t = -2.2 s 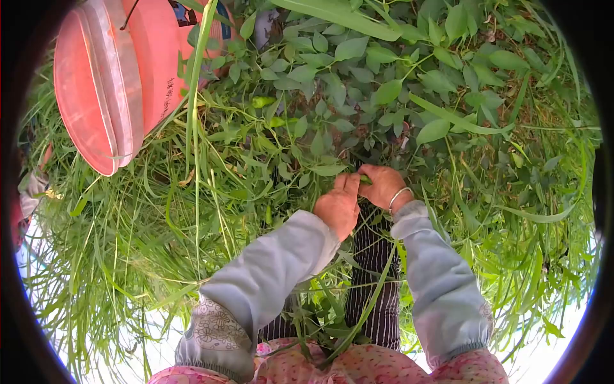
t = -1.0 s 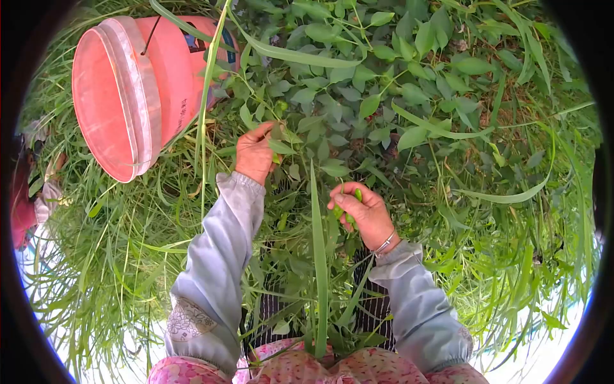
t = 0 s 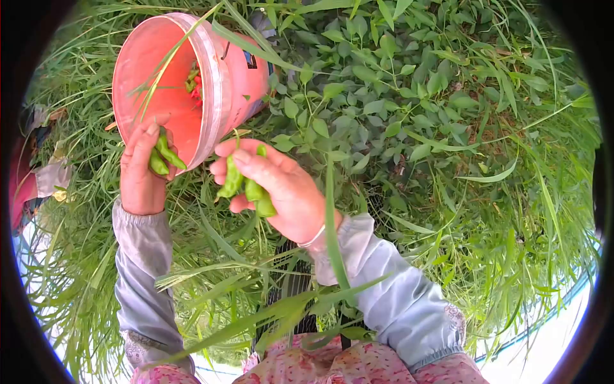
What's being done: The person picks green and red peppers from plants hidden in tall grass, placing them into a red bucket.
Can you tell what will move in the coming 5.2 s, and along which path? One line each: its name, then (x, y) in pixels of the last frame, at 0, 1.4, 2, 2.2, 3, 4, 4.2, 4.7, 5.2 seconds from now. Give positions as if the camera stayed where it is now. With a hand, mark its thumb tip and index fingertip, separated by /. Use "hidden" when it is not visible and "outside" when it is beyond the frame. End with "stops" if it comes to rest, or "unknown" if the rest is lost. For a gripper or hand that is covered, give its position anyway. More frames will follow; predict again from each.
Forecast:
left hand: (150, 126)/(166, 115) (326, 219)/(324, 200) (394, 250)/(393, 240) (399, 247)/(398, 236) (380, 256)/(370, 231) (323, 254)/(329, 253) (311, 265)/(322, 254) (342, 217)/(334, 207) (339, 208)/(329, 198)
right hand: (242, 154)/(222, 150) (379, 230)/(372, 226) (383, 241)/(372, 234) (323, 218)/(312, 213) (332, 204)/(336, 197) (330, 205)/(327, 198) (331, 202)/(329, 200) (331, 201)/(328, 201) (330, 191)/(329, 192)

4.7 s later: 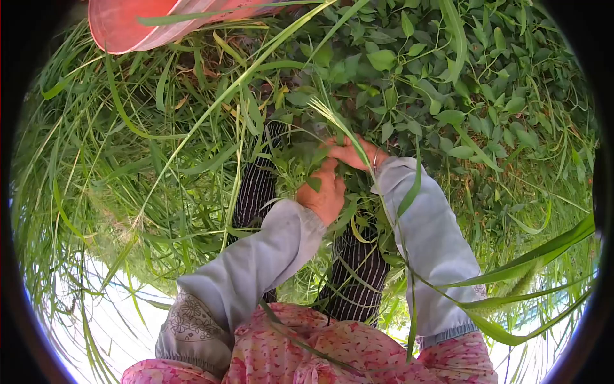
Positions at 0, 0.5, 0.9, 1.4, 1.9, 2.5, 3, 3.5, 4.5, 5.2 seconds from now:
left hand: (339, 179)/(333, 163) (338, 167)/(329, 149) (325, 176)/(322, 176) (295, 205)/(304, 193) (272, 151)/(273, 137) (284, 180)/(283, 167) (144, 4)/outside (247, 115)/(252, 103) (149, 124)/(158, 106) (256, 97)/(247, 86)
right hand: (328, 153)/(321, 152) (329, 141)/(324, 141) (321, 150)/(314, 152) (309, 180)/(299, 161) (306, 201)/(300, 181) (317, 197)/(309, 183) (308, 193)/(304, 174) (306, 82)/(316, 77) (265, 117)/(267, 115) (264, 122)/(267, 122)

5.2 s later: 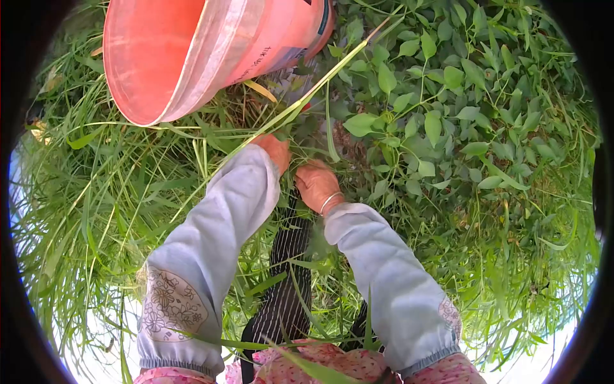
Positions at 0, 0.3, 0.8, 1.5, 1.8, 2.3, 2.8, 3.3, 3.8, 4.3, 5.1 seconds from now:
handful of red and green peppers: hidden hidden (289, 144) (273, 165) (222, 194) (252, 159) (250, 175) (249, 185) hidden hidden hidden
left hand: (288, 154)/(278, 143) (278, 191)/(273, 177) (303, 211)/(314, 188) (284, 170)/(272, 162) (246, 197)/(237, 197) (275, 165)/(270, 166) (283, 144)/(286, 139) (261, 192)/(261, 185) (274, 167)/(277, 150) (255, 214)/(268, 195) (291, 144)/(290, 128)
right hand: (299, 177)/(301, 177) (300, 187)/(300, 184) (302, 212)/(300, 208) (312, 218)/(307, 215) (308, 218)/(298, 212) (302, 208)/(297, 203) (306, 217)/(297, 209) (311, 205)/(309, 197) (313, 230)/(307, 225) (326, 243)/(321, 236) (295, 218)/(284, 201)

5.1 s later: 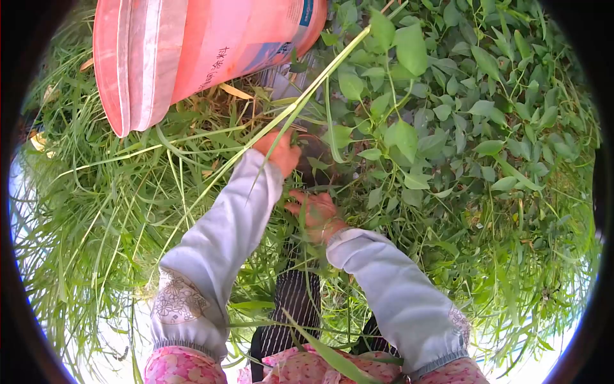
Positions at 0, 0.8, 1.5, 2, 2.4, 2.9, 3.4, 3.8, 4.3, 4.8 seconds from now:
handful of red and green peppers: hidden (276, 137) (75, 133) hidden hidden hidden hidden hidden hidden hidden
left hand: (291, 145)/(289, 128) (287, 145)/(285, 136) (61, 106)/(91, 57) (98, 43)/(92, 18) (444, 150)/(463, 138) (426, 227)/(444, 208) (405, 300)/(410, 287) (381, 181)/(390, 148) (371, 180)/(377, 165) (406, 306)/(380, 292)
right hand: (300, 221)/(288, 204) (314, 206)/(299, 193) (368, 165)/(362, 146) (475, 127)/(463, 105) (476, 172)/(473, 167) (459, 217)/(466, 187) (408, 238)/(407, 218) (414, 238)/(409, 224) (445, 266)/(446, 238) (453, 358)/(449, 354)

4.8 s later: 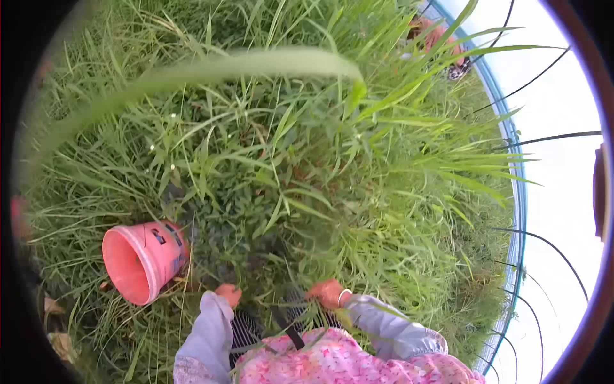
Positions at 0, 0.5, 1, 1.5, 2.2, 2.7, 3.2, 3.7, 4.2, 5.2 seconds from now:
bunch of slender green peppers: hidden (191, 346) (171, 346) (161, 359) (159, 363) (157, 367) (186, 363) (170, 359) (178, 328) hidden
left hand: (241, 291)/(237, 296) (186, 333)/(194, 331) (170, 341)/(171, 333) (160, 353)/(160, 343) (165, 340)/(152, 323) (154, 359)/(155, 351) (188, 357)/(194, 344) (165, 348)/(167, 341) (184, 328)/(186, 325) (246, 262)/(245, 262)
right hand: (320, 297)/(308, 297) (350, 268)/(347, 267) (375, 273)/(370, 273) (372, 278)/(363, 276) (368, 278)/(360, 279) (321, 302)/(327, 295) (230, 322)/(227, 314) (427, 276)/(420, 277) (364, 340)/(368, 342) (253, 253)/(262, 256)

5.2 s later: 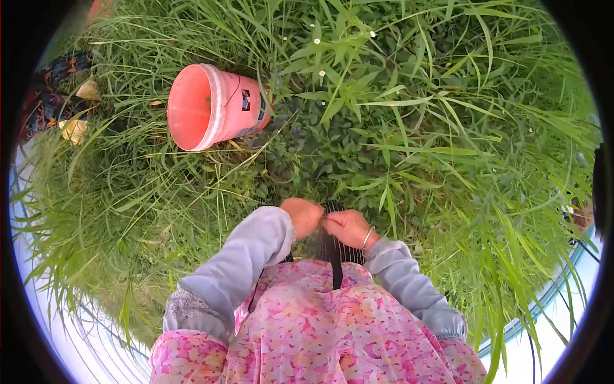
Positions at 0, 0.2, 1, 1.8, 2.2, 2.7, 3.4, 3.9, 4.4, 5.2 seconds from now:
bunch of slender green peppers: hidden hidden hidden hidden hidden (274, 125) (309, 125) (289, 116) (322, 123) (293, 130)
left hand: (311, 219)/(310, 216) (295, 185)/(291, 182) (283, 137)/(284, 133) (282, 113)/(280, 110) (279, 116)/(277, 113) (280, 115)/(280, 111) (304, 127)/(306, 119) (292, 119)/(294, 109) (318, 128)/(324, 121) (299, 134)/(301, 132)
right hand: (325, 225)/(329, 230) (326, 209)/(328, 209) (298, 154)/(297, 148) (319, 130)/(316, 128) (311, 120)/(313, 115) (311, 125)/(312, 119) (303, 154)/(295, 147) (308, 152)/(302, 146) (311, 141)/(315, 138) (313, 128)/(314, 118)

